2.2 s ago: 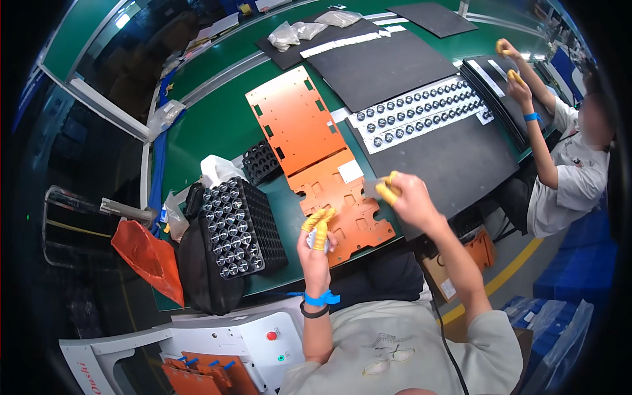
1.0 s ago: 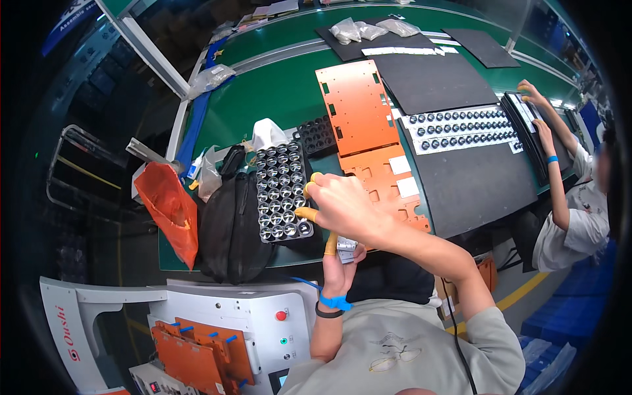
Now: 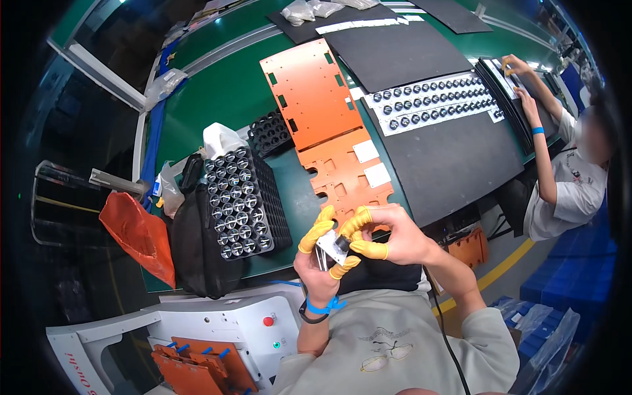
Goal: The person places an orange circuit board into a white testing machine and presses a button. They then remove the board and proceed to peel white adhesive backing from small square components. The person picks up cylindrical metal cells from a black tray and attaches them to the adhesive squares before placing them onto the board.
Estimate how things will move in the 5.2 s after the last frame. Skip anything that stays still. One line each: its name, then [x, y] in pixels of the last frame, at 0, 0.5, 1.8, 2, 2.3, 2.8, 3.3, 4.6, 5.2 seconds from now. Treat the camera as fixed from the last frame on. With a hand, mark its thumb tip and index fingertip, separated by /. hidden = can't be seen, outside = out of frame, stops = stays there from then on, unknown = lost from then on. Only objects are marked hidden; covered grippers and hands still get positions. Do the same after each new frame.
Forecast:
stack of white square plates: [322, 259] [341, 258] [362, 245] [363, 237] [340, 232] [346, 235] [346, 247] hidden [329, 265]
white square plate: [333, 246] [352, 244] [373, 230] [392, 220] [387, 200] stops
black cylindrical cell: [343, 242] [360, 245] [379, 232] hidden hidden hidden hidden hidden hidden
left hand: [360, 262]/[326, 221] [379, 256]/[342, 217] [390, 236]/[367, 216] [391, 232]/[369, 208] [364, 220]/[343, 201] [354, 238]/[352, 208] [360, 255]/[352, 221] [387, 233]/[387, 216] [319, 254]/[334, 237]
right hand: [353, 247]/[346, 237] [372, 249]/[362, 233] [383, 241]/[385, 223] [391, 219]/[398, 208] [393, 199]/[400, 201] [389, 200]/[406, 206] [401, 190]/[406, 197] [397, 195]/[410, 201] [260, 205]/[267, 187]

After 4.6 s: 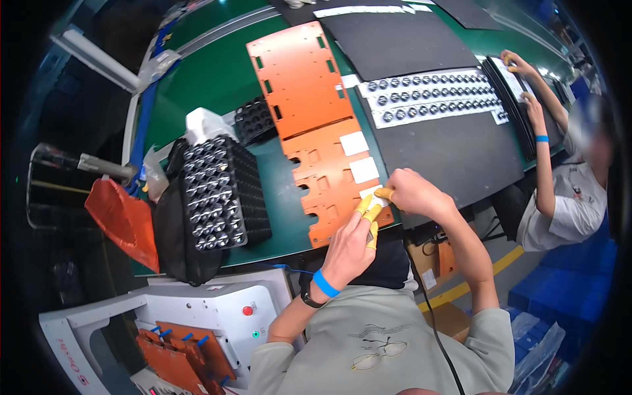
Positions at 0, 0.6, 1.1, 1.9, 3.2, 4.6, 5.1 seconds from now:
stack of white square plates: hidden [307, 262] [301, 258] [303, 276] [321, 269] [321, 253] [310, 256]
white square plate: hidden hidden [293, 248] [314, 268] [336, 261] [352, 241] [310, 219]
black cylindrical cell: hidden [232, 189] [242, 196] [328, 253] [338, 247] [351, 245] hidden
left hand: [370, 232]/[372, 214] [297, 249]/[315, 233] [279, 239]/[300, 225] [334, 274]/[308, 248] [351, 260]/[326, 244] [347, 243]/[339, 233] [305, 220]/[297, 225]
right hand: [385, 192]/[398, 199] [237, 197]/[246, 179] [243, 206]/[254, 187] [338, 257]/[323, 242] [345, 266]/[345, 242] [349, 247]/[347, 233] [359, 233]/[348, 219]

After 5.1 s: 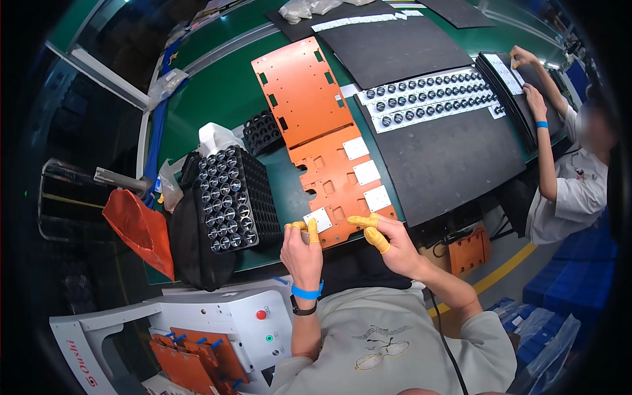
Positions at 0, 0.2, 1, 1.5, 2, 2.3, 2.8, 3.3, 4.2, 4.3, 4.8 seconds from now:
stack of white square plates: [319, 256] [315, 257] [302, 262] [305, 255] [310, 245] [295, 258] [299, 267] [314, 266] [341, 265] [345, 259] hidden
white square plate: hidden hidden hidden hidden hidden [306, 243] [303, 248] [318, 250] [347, 255] [353, 247] [347, 219]
black cylindrical cell: hidden hidden hidden hidden [277, 205] [320, 245] [316, 245] [328, 246] [344, 248] [352, 239] hidden
left hand: [313, 223]/[306, 228] [315, 224]/[309, 228] [313, 261]/[310, 246] [293, 252]/[307, 233] [289, 246]/[310, 232] [300, 258]/[303, 222] [315, 262]/[290, 229] [339, 265]/[309, 237] [318, 249]/[350, 229] [323, 244]/[353, 223] [339, 225]/[331, 213]
right hand: [363, 231]/[353, 219] [360, 235]/[350, 225] [253, 202]/[254, 184] [239, 186]/[252, 171] [281, 216]/[287, 200] [330, 251]/[319, 240] [329, 249]/[314, 235] [340, 254]/[330, 237] [351, 255]/[339, 238] [358, 243]/[348, 228] [355, 228]/[350, 209]

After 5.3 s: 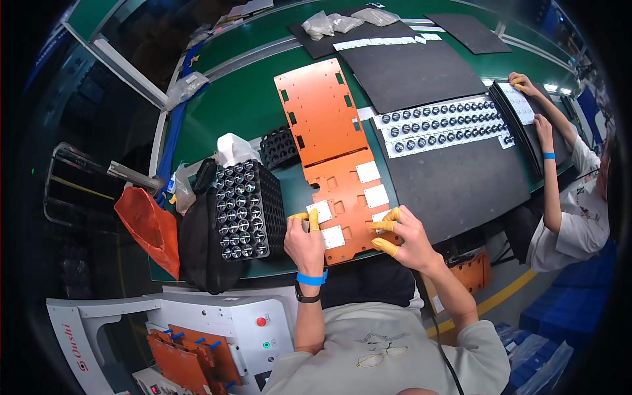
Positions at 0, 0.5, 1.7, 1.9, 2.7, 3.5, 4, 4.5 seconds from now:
white square plate: hidden hidden [343, 266] [346, 266] [331, 269] [339, 264] [348, 250] [365, 251]
left hand: [314, 214]/[307, 218] [319, 213]/[311, 216] [339, 269]/[350, 245] [341, 271]/[351, 245] [334, 287]/[331, 243] [361, 278]/[332, 243] [354, 260]/[341, 236] [367, 265]/[350, 240]
right hand: [374, 243]/[375, 226] [370, 247]/[370, 231] [260, 186]/[263, 179] [257, 185]/[257, 181] [347, 268]/[336, 253] [357, 274]/[351, 258] [352, 270]/[356, 248] [360, 257]/[363, 248]

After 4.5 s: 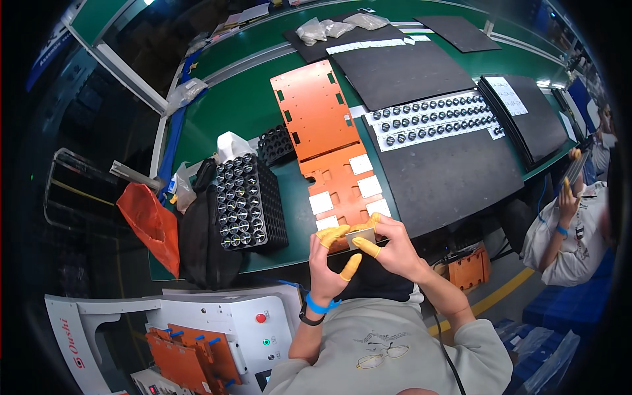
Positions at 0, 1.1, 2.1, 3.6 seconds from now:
orange hinged fixture board: [328, 146] [328, 146] [328, 146] [352, 192]
white square plate: [360, 238] [309, 182] [313, 179] hidden
left hand: [363, 252]/[345, 227] [302, 185]/[297, 191] [308, 187]/[297, 191] [338, 250]/[324, 239]
right hand: [355, 244]/[359, 236] [391, 238]/[385, 223] [349, 135]/[345, 122] [387, 219]/[375, 206]

